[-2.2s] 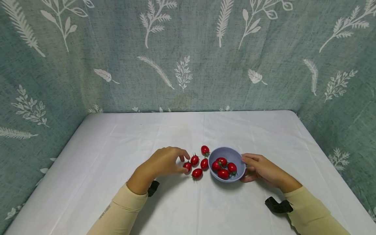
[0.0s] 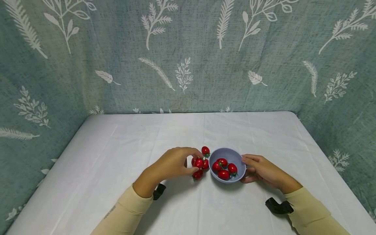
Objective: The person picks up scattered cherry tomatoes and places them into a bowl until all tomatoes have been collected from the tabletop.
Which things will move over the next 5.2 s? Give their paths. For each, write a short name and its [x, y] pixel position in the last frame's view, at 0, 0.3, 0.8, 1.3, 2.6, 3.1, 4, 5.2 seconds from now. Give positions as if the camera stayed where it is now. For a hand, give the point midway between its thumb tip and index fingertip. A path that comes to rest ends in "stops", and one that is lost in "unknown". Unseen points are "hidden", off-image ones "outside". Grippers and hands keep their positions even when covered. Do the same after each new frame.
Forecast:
red cherry tomato: [199, 163] [206, 160] [213, 158] [216, 158] [222, 159] [216, 160] stops
left hand: [195, 163] [202, 160] [209, 158] [212, 158] [217, 159] [217, 159] [204, 156] [192, 162]

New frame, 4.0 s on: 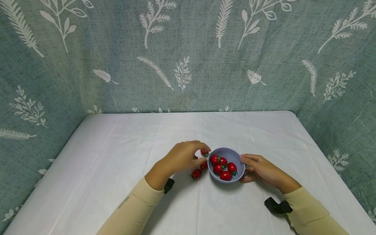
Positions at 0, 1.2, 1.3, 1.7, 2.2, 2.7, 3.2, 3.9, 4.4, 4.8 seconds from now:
red cherry tomato: hidden [194, 161] [194, 161] [194, 160] [196, 158] [198, 153] [204, 153] [212, 159] [215, 164] [217, 168]
left hand: [203, 156] [191, 162] [191, 162] [191, 162] [192, 159] [194, 155] [199, 154] [207, 160] [211, 164] [212, 168]

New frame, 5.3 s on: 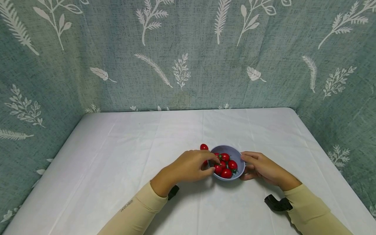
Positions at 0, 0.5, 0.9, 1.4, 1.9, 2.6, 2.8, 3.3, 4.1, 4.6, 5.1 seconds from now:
red cherry tomato: [204, 148] [204, 148] [204, 148] [204, 148] [204, 149] [203, 149] [203, 149] [202, 148] [205, 147] [213, 149] [219, 154]
left hand: [211, 166] [203, 152] [199, 148] [201, 150] [200, 151] [200, 151] [200, 152] [198, 150] [201, 149] [209, 152] [216, 156]

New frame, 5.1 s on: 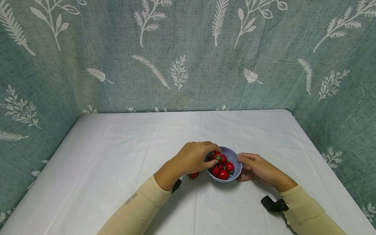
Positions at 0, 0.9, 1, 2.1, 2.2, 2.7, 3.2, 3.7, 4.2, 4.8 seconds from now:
red cherry tomato: [216, 155] [222, 163] [222, 163] [224, 166] stops
red cherry tomato: [201, 164] [201, 164] [201, 164] [201, 164] [201, 164] [201, 164] [201, 163] [201, 163] [200, 159] [199, 153]
left hand: [214, 157] [217, 162] [217, 163] [200, 152] [198, 153] [198, 160] [199, 163] [198, 162] [197, 159] [195, 153]

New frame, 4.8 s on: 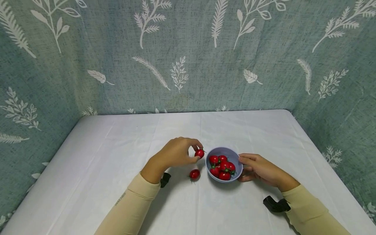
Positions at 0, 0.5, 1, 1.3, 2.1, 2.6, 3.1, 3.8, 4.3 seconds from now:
red cherry tomato: [200, 153] [202, 153] [209, 157] [212, 160] stops
left hand: [196, 154] [198, 153] [204, 156] [207, 160] [208, 160] [198, 157] [192, 169] [192, 176] [192, 176]

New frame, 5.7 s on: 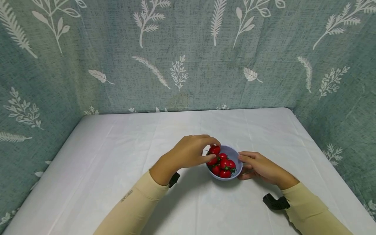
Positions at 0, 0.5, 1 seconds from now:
red cherry tomato: [214, 149] [223, 150] [225, 154]
left hand: [212, 152] [218, 152] [221, 154]

